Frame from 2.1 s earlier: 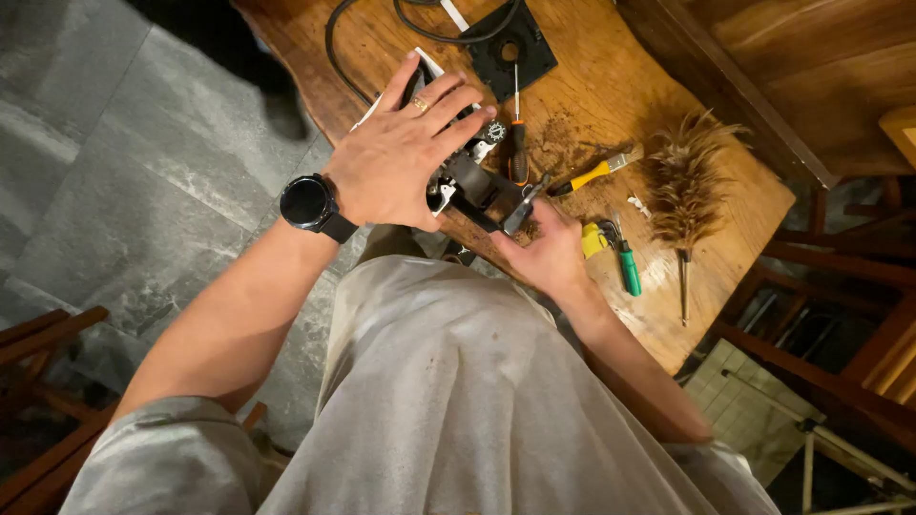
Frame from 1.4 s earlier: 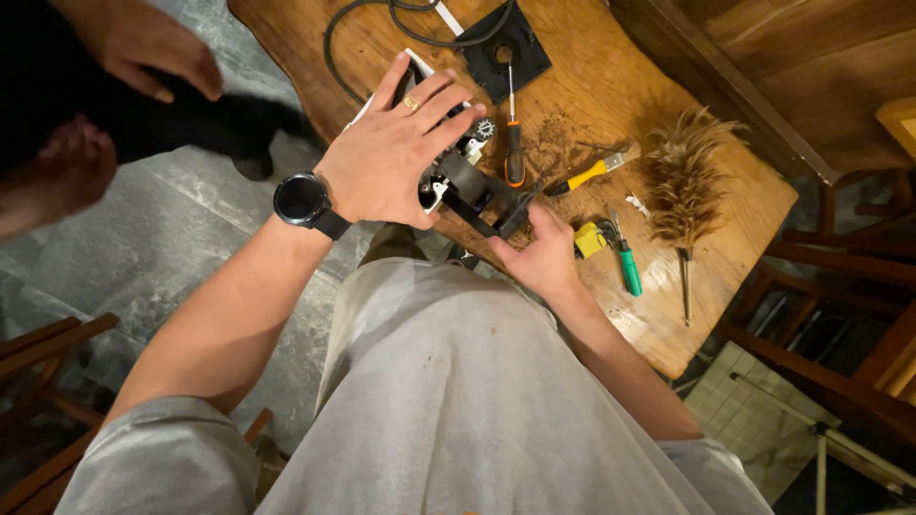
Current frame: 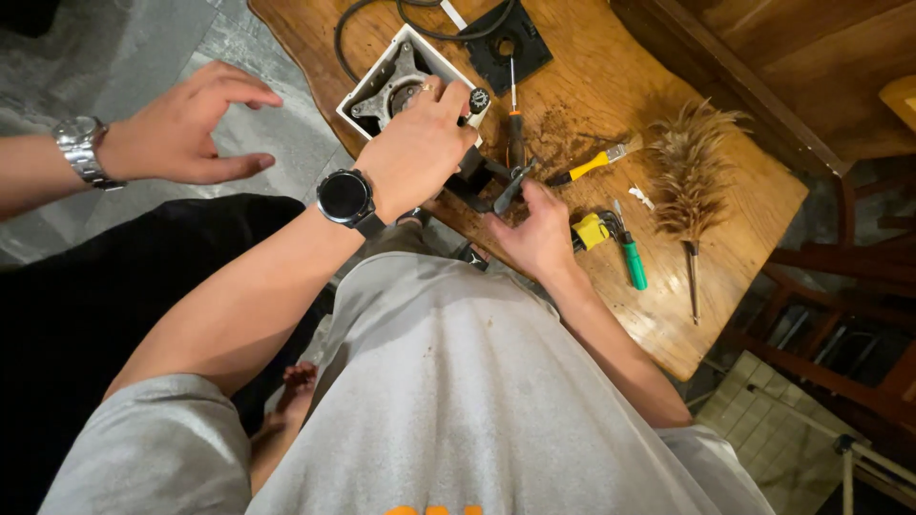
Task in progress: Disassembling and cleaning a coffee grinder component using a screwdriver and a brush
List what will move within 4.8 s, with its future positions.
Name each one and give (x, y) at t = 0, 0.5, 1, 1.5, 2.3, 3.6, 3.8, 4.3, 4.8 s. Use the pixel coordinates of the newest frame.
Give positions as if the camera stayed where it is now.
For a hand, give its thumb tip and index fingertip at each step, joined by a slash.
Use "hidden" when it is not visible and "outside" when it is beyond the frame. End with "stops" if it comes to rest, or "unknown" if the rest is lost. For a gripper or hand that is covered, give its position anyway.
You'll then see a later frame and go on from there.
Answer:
white coffee grinder body: (412, 109) (425, 121) (424, 124) (424, 129) (428, 139) (429, 144) (426, 149) (402, 150) (402, 150)
black plastic chute cover: (468, 164) (459, 158) (457, 160) (461, 166) (466, 182) (463, 199) (460, 205) (455, 232) (445, 234)
left hand: (455, 148)/(454, 146) (409, 110)/(436, 94) (437, 134)/(441, 133) (445, 174)/(455, 149) (449, 196)/(461, 171) (463, 189)/(441, 181) (460, 201)/(438, 191) (435, 253)/(434, 239) (439, 266)/(441, 238)
right hand: (490, 212)/(523, 214) (456, 175)/(475, 148) (458, 171)/(473, 157) (453, 184)/(475, 162) (472, 191)/(480, 176) (463, 187)/(474, 187) (459, 193)/(471, 191) (474, 232)/(474, 228) (463, 241)/(464, 235)

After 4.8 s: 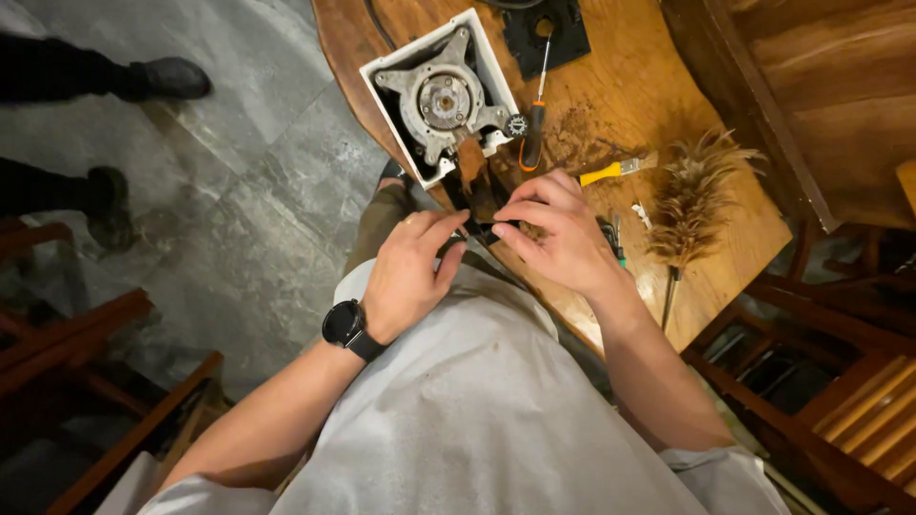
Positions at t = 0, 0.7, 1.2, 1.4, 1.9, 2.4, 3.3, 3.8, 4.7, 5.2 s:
black plastic chute cover: (481, 215) (471, 215) (465, 206) (464, 205) (461, 203) (466, 204) (460, 203) hidden hidden hidden
left hand: (463, 244)/(471, 214) (478, 237)/(479, 223) stops
right hand: (499, 224)/(500, 218) (483, 209)/(477, 161) (465, 198)/(455, 154) (473, 206)/(462, 170) (465, 194)/(454, 151) (475, 202)/(472, 174) (474, 209)/(466, 182) (464, 222)/(469, 192) (462, 226)/(467, 171) (459, 223)/(470, 173)

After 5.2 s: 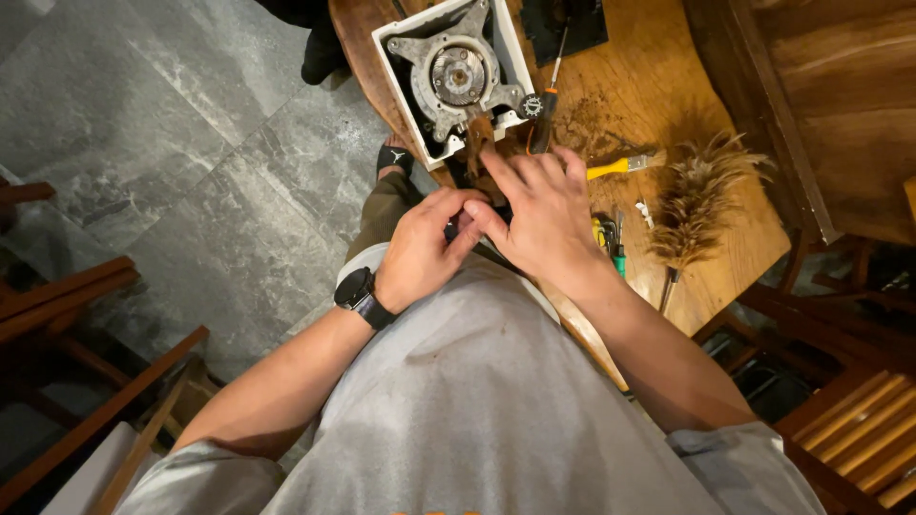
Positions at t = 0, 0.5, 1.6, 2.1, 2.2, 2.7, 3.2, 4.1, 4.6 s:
left hand: (487, 220)/(489, 201) (487, 220)/(486, 201) (490, 221)/(483, 206) (487, 223)/(481, 208) (487, 223)/(482, 204) (484, 225)/(477, 215) (480, 228)/(474, 214) (481, 226)/(465, 230) (479, 227)/(465, 227)
right hand: (469, 203)/(483, 153) (468, 200)/(485, 163) (475, 186)/(481, 151) (469, 186)/(478, 162) (473, 186)/(482, 152) (466, 179)/(473, 137) (468, 182)/(471, 135) (463, 185)/(471, 145) (463, 190)/(477, 160)

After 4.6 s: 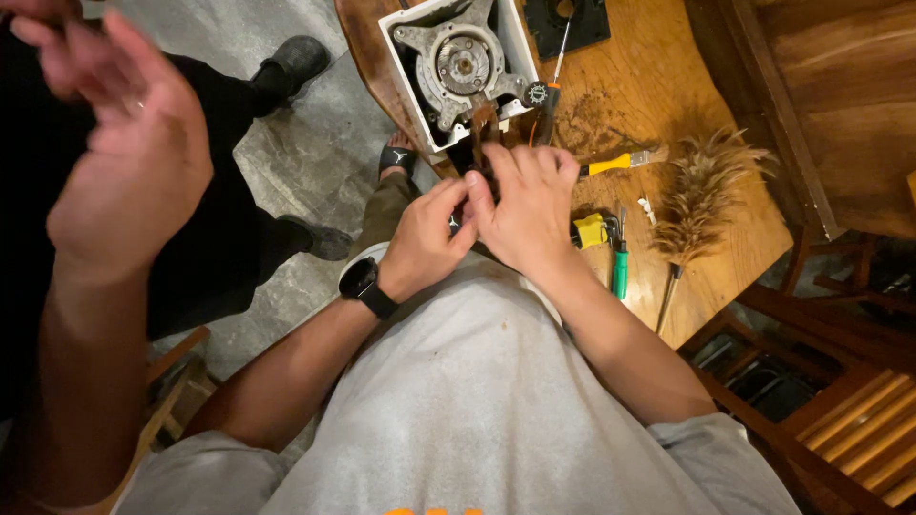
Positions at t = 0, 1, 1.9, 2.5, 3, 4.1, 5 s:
black plastic chute cover: hidden hidden (489, 181) (489, 189) (505, 223) stops
thin metal hex key: hidden hidden hidden hidden hidden (632, 227) (524, 234)
left hand: (483, 214)/(467, 214) (486, 214)/(481, 200) (482, 204)/(484, 190) (494, 211)/(496, 197) (513, 219)/(507, 219) (489, 210)/(404, 164) (484, 209)/(406, 165)
right hand: (468, 176)/(485, 145) (466, 187)/(486, 176) (498, 202)/(511, 176) (605, 206)/(595, 226) (642, 203)/(641, 207) (624, 231)/(624, 215) (523, 231)/(519, 219)

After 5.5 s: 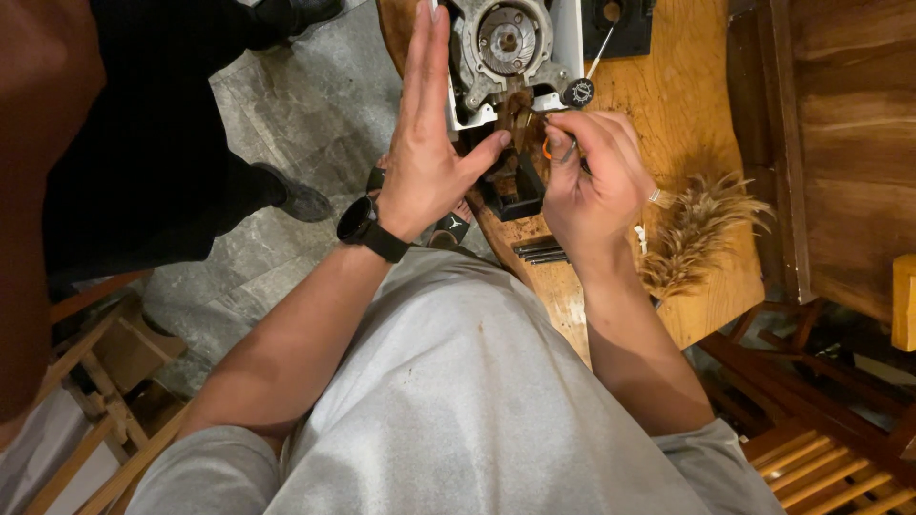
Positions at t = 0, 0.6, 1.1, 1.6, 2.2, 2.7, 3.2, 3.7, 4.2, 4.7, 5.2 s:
black plastic chute cover: (505, 180) (505, 180) (505, 180) (505, 180) (505, 180) (505, 180) (515, 170) (527, 157) (541, 141) stops
yellow-handled paintbrush: (613, 178) (613, 178) (613, 178) (613, 178) (613, 178) (619, 170) (706, 169) (580, 140) (563, 148) (569, 132) (583, 134)
thin metal hex key: (552, 140) (554, 136) (552, 137) (550, 139) hidden hidden (731, 128) stops
left hand: (502, 128)/(440, 15) (499, 131)/(442, 14) (500, 130)/(440, 15) (500, 131)/(442, 17) (497, 139)/(437, 32) (516, 167)/(494, 112) (407, 180)/(406, 228) (499, 180)/(498, 195) (537, 132)/(535, 126) stops
right hand: (555, 133)/(552, 121) (556, 134)/(552, 123) (554, 132)/(548, 124) (556, 139)/(551, 128) (684, 165)/(671, 177) (616, 179)/(633, 160) (725, 187)/(740, 178) (629, 203)/(625, 171) (605, 183)/(596, 161) (608, 166)/(597, 148) (621, 173)/(610, 155)

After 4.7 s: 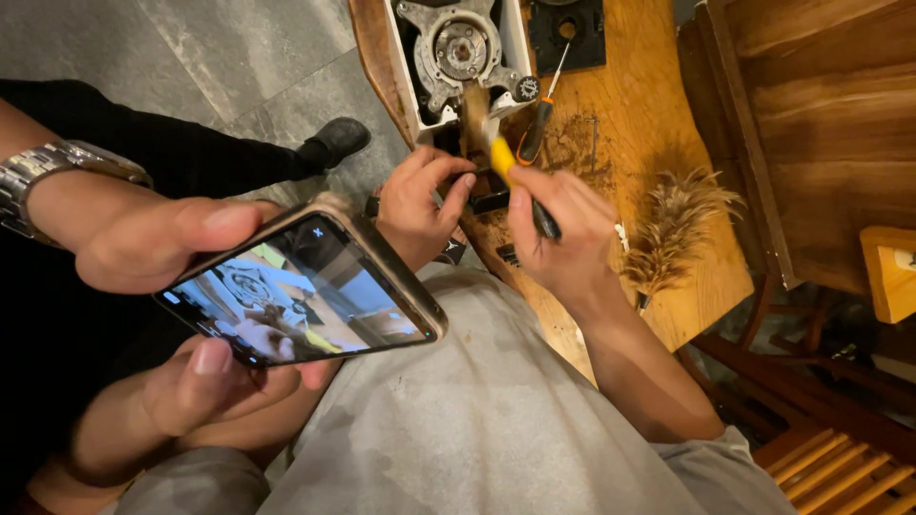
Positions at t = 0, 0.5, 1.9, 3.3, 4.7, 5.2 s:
yellow-handled paintbrush: (507, 163) (517, 163) (500, 174) (498, 163) (500, 172) (530, 181)
left hand: (473, 174)/(472, 169) (473, 173)/(474, 167) (469, 181)/(470, 177) (468, 189)/(474, 184) (449, 174)/(452, 168) (423, 176)/(431, 169)
right hand: (520, 185)/(509, 173) (530, 188)/(519, 176) (513, 192)/(502, 184) (516, 152)/(510, 166) (523, 166)/(510, 174) (556, 194)/(540, 201)

